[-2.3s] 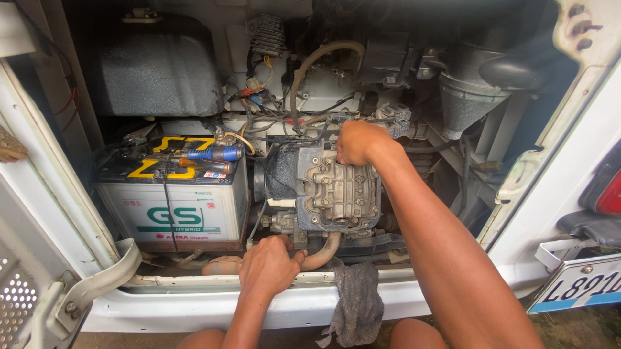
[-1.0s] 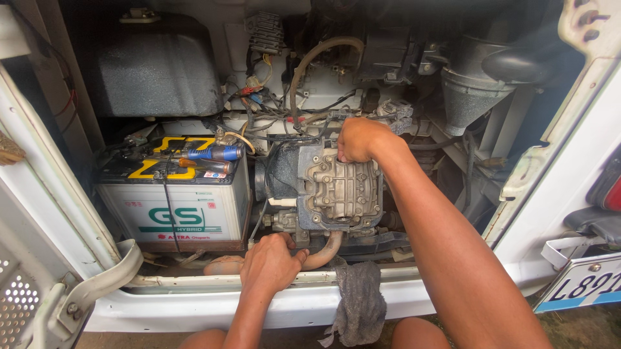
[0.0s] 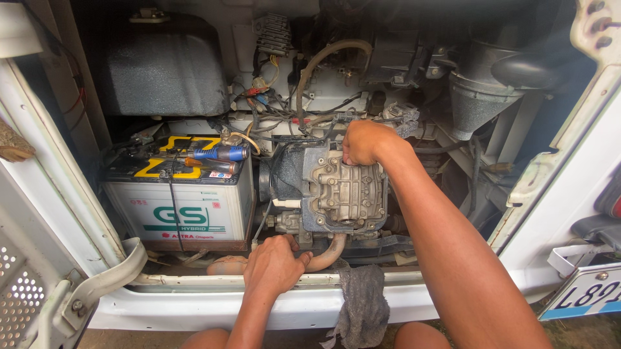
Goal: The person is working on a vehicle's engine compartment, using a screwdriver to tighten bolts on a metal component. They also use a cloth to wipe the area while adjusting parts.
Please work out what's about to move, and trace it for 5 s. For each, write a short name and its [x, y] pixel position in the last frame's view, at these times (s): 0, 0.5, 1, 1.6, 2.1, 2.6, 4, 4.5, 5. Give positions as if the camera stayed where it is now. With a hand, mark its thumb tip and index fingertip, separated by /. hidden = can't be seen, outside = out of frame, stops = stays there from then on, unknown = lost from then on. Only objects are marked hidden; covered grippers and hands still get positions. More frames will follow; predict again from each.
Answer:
right hand: [353, 163]/[348, 160] [348, 156]/[347, 153] [355, 225]/[352, 225] [347, 220]/[346, 216] [346, 219]/[345, 217] [344, 219]/[344, 217] [352, 217]/[347, 221] stops

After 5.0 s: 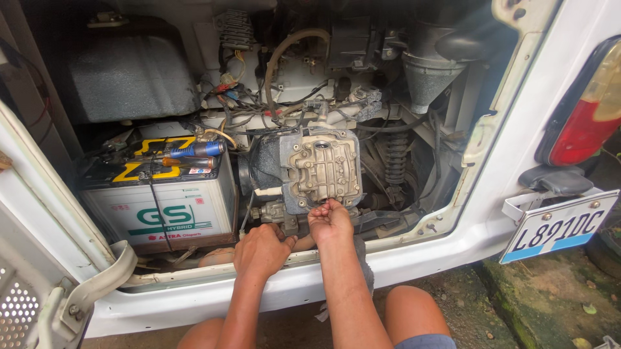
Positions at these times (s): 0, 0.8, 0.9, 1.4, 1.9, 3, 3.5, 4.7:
left hand: [295, 239]/[281, 241] [293, 237]/[280, 239] [293, 236]/[279, 239] [292, 239]/[276, 244] [295, 238]/[277, 243] [314, 201]/[319, 200] stops
right hand: [330, 198]/[331, 203] [318, 202]/[327, 199] [321, 201]/[328, 197] [321, 198]/[327, 200] [322, 198]/[327, 200] [350, 226]/[354, 224] [350, 225]/[355, 223] [347, 234]/[357, 248]

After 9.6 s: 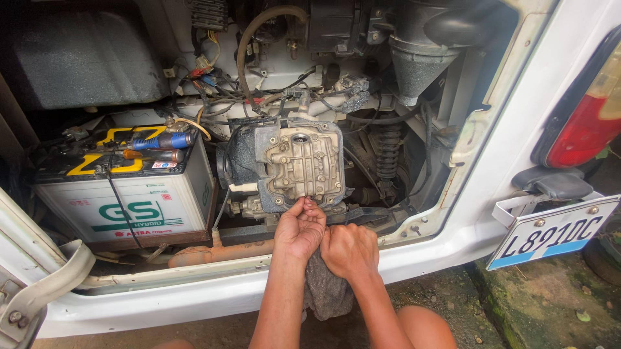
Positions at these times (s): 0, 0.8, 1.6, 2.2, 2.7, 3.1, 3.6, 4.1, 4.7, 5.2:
orange-handled screwdriver: [150, 155] [150, 155] [150, 155] [150, 155] [150, 155] [150, 155] [150, 155] [150, 155] [150, 155] [180, 154]
left hand: [302, 196]/[307, 197] [304, 196]/[308, 196] [304, 196]/[308, 196] [304, 196]/[308, 197] [303, 196]/[308, 197] [303, 196]/[308, 197] [302, 203]/[312, 200] [175, 176]/[163, 162] [175, 158]/[154, 143] [181, 159]/[168, 141]
right hand: [326, 227]/[333, 243] [325, 228]/[332, 243] [319, 148]/[321, 147] [301, 138]/[302, 133] [300, 138]/[301, 132] [302, 134]/[308, 126] [312, 126]/[324, 125] [344, 203]/[350, 204] stops

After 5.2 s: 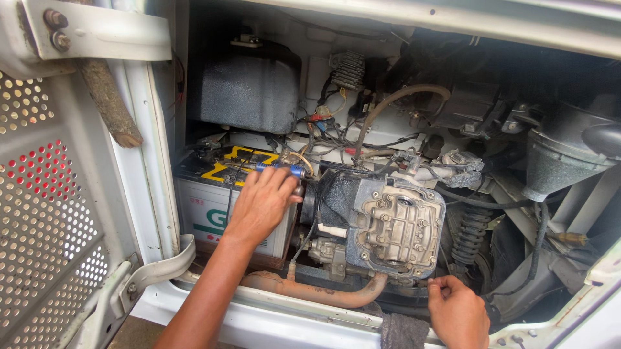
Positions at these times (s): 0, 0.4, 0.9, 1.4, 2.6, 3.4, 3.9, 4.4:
orange-handled screwdriver: [290, 188] [346, 203] [320, 209] [326, 214] [328, 212] [336, 215] [327, 210] [346, 215]
left hand: [303, 196]/[296, 178] [360, 211]/[348, 187] [306, 209]/[304, 196] [309, 213]/[311, 200] [310, 209]/[313, 200] [331, 219]/[325, 204] [315, 210]/[315, 198] [341, 219]/[331, 206]

